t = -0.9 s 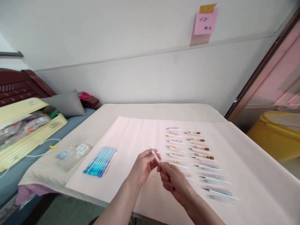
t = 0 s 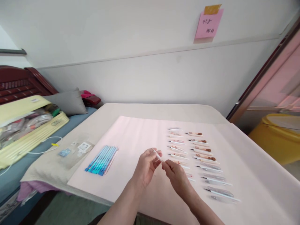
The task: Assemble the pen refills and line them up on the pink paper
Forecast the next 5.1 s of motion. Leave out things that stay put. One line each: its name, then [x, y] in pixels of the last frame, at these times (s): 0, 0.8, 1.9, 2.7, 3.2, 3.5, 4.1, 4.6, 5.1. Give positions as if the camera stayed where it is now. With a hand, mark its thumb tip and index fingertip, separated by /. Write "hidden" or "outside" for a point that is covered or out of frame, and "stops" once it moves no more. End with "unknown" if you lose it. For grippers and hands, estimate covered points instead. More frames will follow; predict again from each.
left hand: [156, 151]/[157, 151] [154, 149]/[152, 145] [155, 152]/[154, 157] [144, 145]/[143, 148] [148, 147]/[147, 152] [148, 148]/[148, 151] [150, 149]/[150, 151] [165, 161]/[163, 162] [159, 157]/[156, 158]
right hand: [163, 162]/[166, 173] [164, 164]/[171, 175] [165, 164]/[173, 174] [168, 164]/[163, 164] [170, 166]/[164, 162] [174, 168]/[166, 162] [171, 164]/[166, 160] [167, 163]/[164, 169] [175, 162]/[172, 163]

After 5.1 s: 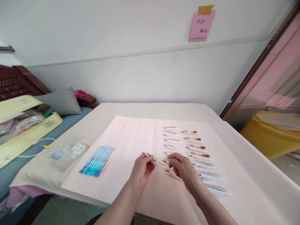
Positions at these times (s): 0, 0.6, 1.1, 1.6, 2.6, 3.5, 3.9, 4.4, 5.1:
pink patterned pen: [153, 158] [166, 170] [160, 164] [173, 175] [183, 189] [188, 189] [180, 188] stops
pink patterned pen: [107, 161] [107, 161] [107, 161] [107, 161] [107, 161] [107, 161] [107, 161] [107, 161] [152, 165]
left hand: [154, 156]/[151, 157] [167, 167]/[165, 164] [159, 163]/[157, 163] [168, 171]/[163, 170] [169, 193]/[172, 177] [176, 190]/[180, 188] [157, 171]/[158, 168] [128, 157]/[126, 152] [151, 158]/[150, 148]
right hand: [170, 160]/[167, 161] [163, 163]/[162, 164] [159, 167]/[154, 161] [173, 172]/[166, 170] [189, 163]/[183, 160] [184, 163]/[179, 162] [179, 163]/[175, 163] [174, 163]/[170, 163] [156, 164]/[153, 171]

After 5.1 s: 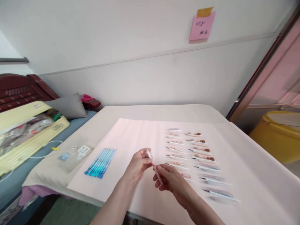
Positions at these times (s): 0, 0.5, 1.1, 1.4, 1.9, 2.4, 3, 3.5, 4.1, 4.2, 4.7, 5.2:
pink patterned pen: [154, 167] [152, 163] [154, 161] [154, 161] [154, 159] [155, 160] [155, 160] [155, 161] [158, 156] [158, 156] [157, 161] [157, 161]
left hand: [153, 161]/[152, 150] [150, 154]/[149, 158] [149, 152]/[149, 153] [150, 152]/[150, 153] [151, 154]/[150, 149] [148, 150]/[149, 151] [148, 150]/[150, 152] [144, 150]/[143, 152] [151, 156]/[151, 157] [151, 157]/[152, 159] [156, 161]/[156, 162] [159, 165]/[158, 164]
right hand: [158, 166]/[155, 173] [156, 166]/[162, 176] [160, 166]/[167, 175] [160, 167]/[167, 176] [160, 166]/[168, 175] [160, 166]/[167, 176] [160, 166]/[167, 176] [163, 168]/[156, 163] [165, 163]/[161, 158] [165, 163]/[161, 158] [164, 166]/[158, 162] [163, 164]/[157, 161]

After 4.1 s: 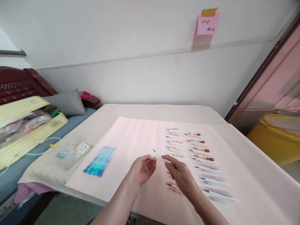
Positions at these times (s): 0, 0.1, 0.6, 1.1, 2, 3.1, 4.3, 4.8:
pink patterned pen: [159, 156] [159, 156] [159, 160] [158, 160] [155, 161] [161, 164] [156, 127] [156, 127]
left hand: [152, 155]/[152, 156] [152, 156]/[153, 158] [158, 160]/[157, 161] [160, 164]/[159, 164] [156, 160]/[156, 162] [162, 162]/[160, 163] [152, 123]/[152, 124] [153, 122]/[153, 125]
right hand: [167, 162]/[162, 157] [167, 162]/[162, 157] [165, 165]/[159, 161] [164, 163]/[157, 160] [169, 160]/[172, 169] [162, 164]/[157, 161] [169, 157]/[165, 155] [169, 155]/[166, 154]

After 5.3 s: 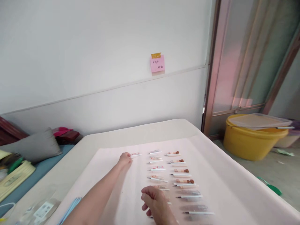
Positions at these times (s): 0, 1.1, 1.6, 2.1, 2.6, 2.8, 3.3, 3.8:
blue pen: [81, 218] [81, 218] [81, 218] outside [130, 209] [135, 202] [132, 200] [133, 200]
left hand: [131, 161]/[132, 157] [128, 175]/[128, 176] [103, 215]/[98, 203] [89, 210]/[93, 206] [116, 195]/[117, 195] [120, 198]/[123, 192] [117, 199]/[119, 197] [117, 199]/[121, 195]
right hand: [144, 195]/[141, 194] [143, 197]/[139, 196] [135, 208]/[134, 208] [133, 210]/[133, 209] [127, 208]/[123, 218] [127, 209]/[124, 223] [125, 215]/outside [126, 216]/outside

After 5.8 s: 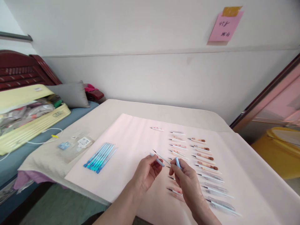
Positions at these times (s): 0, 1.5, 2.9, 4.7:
blue pen: [176, 163] [166, 170] [165, 164] [173, 131]
left hand: [157, 154]/[158, 157] [166, 166]/[166, 164] [158, 155]/[156, 157] unknown
right hand: [172, 164]/[172, 169] [167, 164]/[164, 157] [167, 166]/[166, 161] [184, 160]/[180, 158]

